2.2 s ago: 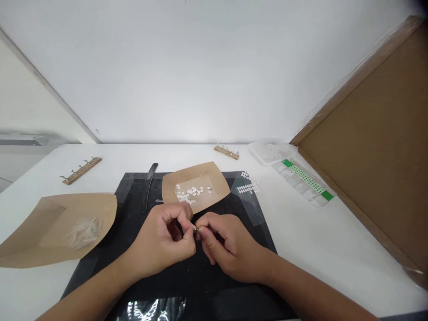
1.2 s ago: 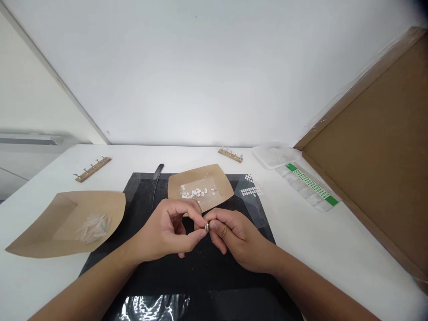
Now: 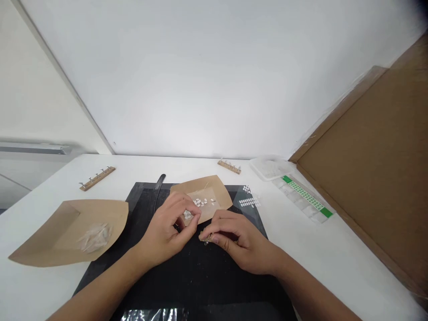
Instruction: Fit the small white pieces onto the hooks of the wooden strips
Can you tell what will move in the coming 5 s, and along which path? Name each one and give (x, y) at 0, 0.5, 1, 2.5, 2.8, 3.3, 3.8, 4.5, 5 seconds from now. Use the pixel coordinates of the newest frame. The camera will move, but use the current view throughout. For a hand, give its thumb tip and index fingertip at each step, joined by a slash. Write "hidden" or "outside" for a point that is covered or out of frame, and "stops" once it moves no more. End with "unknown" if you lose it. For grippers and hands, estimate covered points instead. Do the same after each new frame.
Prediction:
small metal nail-tip stand: (207, 240) (222, 215) (220, 221) (212, 234) stops
left hand: (196, 216)/(200, 217) (186, 202)/(189, 203) (185, 202)/(194, 198) (209, 238)/(215, 224) (209, 236)/(214, 225) (209, 236)/(214, 223) (208, 236)/(214, 222) (207, 233)/(214, 220) (208, 233)/(214, 222)
right hand: (212, 236)/(201, 242) (224, 218)/(221, 218) (222, 226)/(223, 228) (216, 236)/(214, 237) (215, 236)/(212, 237) (215, 241)/(216, 234) (220, 234)/(221, 236) (221, 234)/(222, 235) (216, 234)/(218, 234)

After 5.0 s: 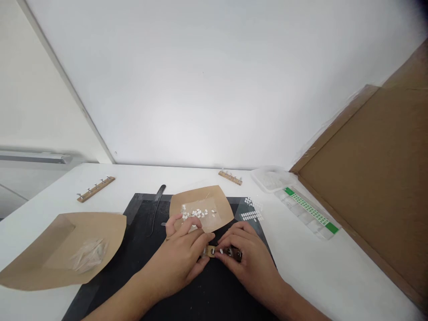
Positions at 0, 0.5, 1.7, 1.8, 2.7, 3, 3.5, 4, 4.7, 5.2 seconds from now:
small metal nail-tip stand: (221, 251) (221, 245) hidden hidden (222, 258) (223, 258) (222, 256) (222, 263) (219, 257) (220, 256)
left hand: (208, 251)/(215, 239) (208, 253)/(215, 239) (216, 283)/(222, 284) (213, 283)/(219, 284) (213, 253)/(214, 260) (217, 258)/(218, 261) (218, 255)/(221, 260) (219, 263)/(222, 266) (212, 259)/(221, 263) (211, 255)/(221, 259)
right hand: (217, 252)/(219, 252) (221, 246)/(221, 227) (212, 298)/(221, 219) (211, 293)/(224, 217) (222, 266)/(219, 265) (228, 259)/(227, 274) (226, 254)/(226, 274) (226, 263)/(223, 274) (223, 257)/(219, 266) (224, 258)/(220, 267)

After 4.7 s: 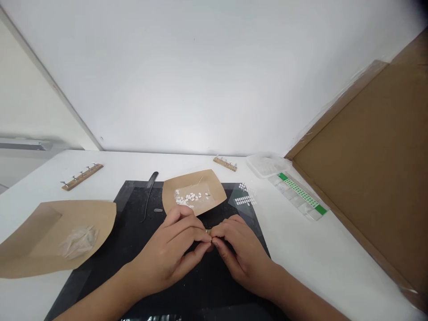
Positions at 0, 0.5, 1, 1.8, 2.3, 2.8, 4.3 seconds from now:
small metal nail-tip stand: (211, 240) (212, 239) (211, 238) (209, 238) (209, 239) (210, 241) (208, 253)
left hand: (205, 242)/(213, 245) (204, 238)/(213, 242) (205, 236)/(212, 240) (205, 234)/(210, 241) (204, 237)/(208, 244) (206, 238)/(208, 246) (206, 249)/(204, 257)
right hand: (216, 240)/(212, 248) (217, 241)/(213, 249) (214, 240)/(212, 253) (211, 239)/(209, 245) (211, 239)/(207, 248) (211, 237)/(207, 247) (204, 262)/(205, 261)

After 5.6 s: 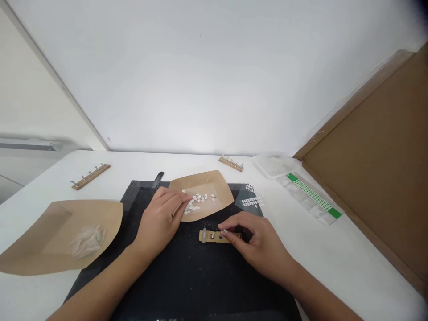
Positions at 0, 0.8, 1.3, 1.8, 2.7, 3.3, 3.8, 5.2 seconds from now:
left hand: (188, 201)/(193, 198) (209, 252)/(211, 218) (207, 246)/(214, 211) (206, 239)/(215, 213) (215, 251)/(212, 224) (184, 214)/(202, 200) (189, 211)/(187, 182) (182, 202)/(182, 195)
right hand: (225, 231)/(221, 229) (218, 238)/(219, 237) (220, 240)/(218, 231) (222, 237)/(222, 235) (252, 208)/(247, 198) (259, 192)/(258, 188) (252, 189)/(251, 192) (234, 202)/(231, 198)

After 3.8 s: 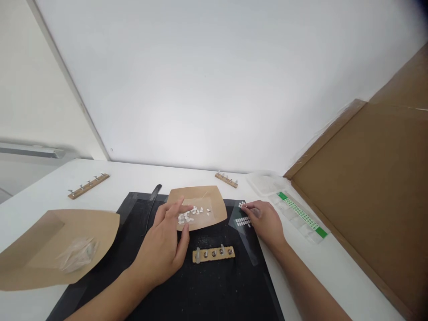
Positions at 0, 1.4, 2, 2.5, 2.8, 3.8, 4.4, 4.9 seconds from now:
clear artificial nail tip: (159, 224) (159, 224) (159, 224) (160, 224) (160, 224) (178, 207) (219, 180) (220, 192)
left hand: (185, 225)/(186, 196) (179, 215)/(180, 208) (137, 208)/(146, 194) (158, 218)/(158, 225) (154, 220)/(155, 230) (182, 208)/(183, 214) (152, 200)/(147, 203) (149, 207)/(143, 216)
right hand: (245, 205)/(244, 208) (228, 218)/(225, 214) (245, 207)/(237, 205) (248, 206)/(241, 209) (248, 207)/(243, 214) (176, 209)/(178, 206) (220, 179)/(221, 185) (221, 189)/(220, 191)

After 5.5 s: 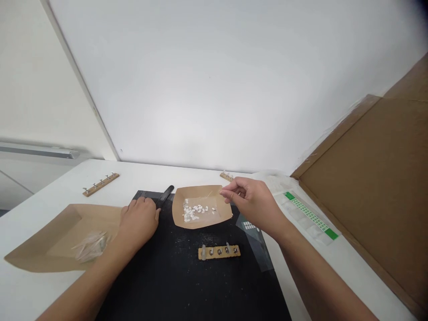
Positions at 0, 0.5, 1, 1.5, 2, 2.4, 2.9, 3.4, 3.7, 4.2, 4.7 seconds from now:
clear artificial nail tip: (221, 192) (203, 208) (206, 201) (204, 199) (200, 200) (198, 204) (201, 200) (201, 197) (200, 196) (195, 204) (197, 200)
black nail file: (164, 197) (186, 194) (195, 206) (194, 208) (192, 207) (193, 210) (193, 209) stops
left hand: (156, 207)/(152, 212) (180, 201)/(183, 194) (193, 209)/(198, 215) (194, 212)/(200, 219) (192, 211)/(198, 219) (193, 212)/(199, 221) (192, 212)/(196, 221) (191, 211)/(193, 225) (191, 212)/(190, 232) stops
right hand: (222, 190)/(224, 196) (206, 206)/(208, 213) (209, 202)/(213, 209) (209, 200)/(212, 210) (204, 199)/(207, 211) (203, 201)/(205, 214) (204, 199)/(207, 211) (204, 199)/(207, 211) (205, 197)/(210, 208) (201, 200)/(206, 212) (203, 199)/(207, 211)

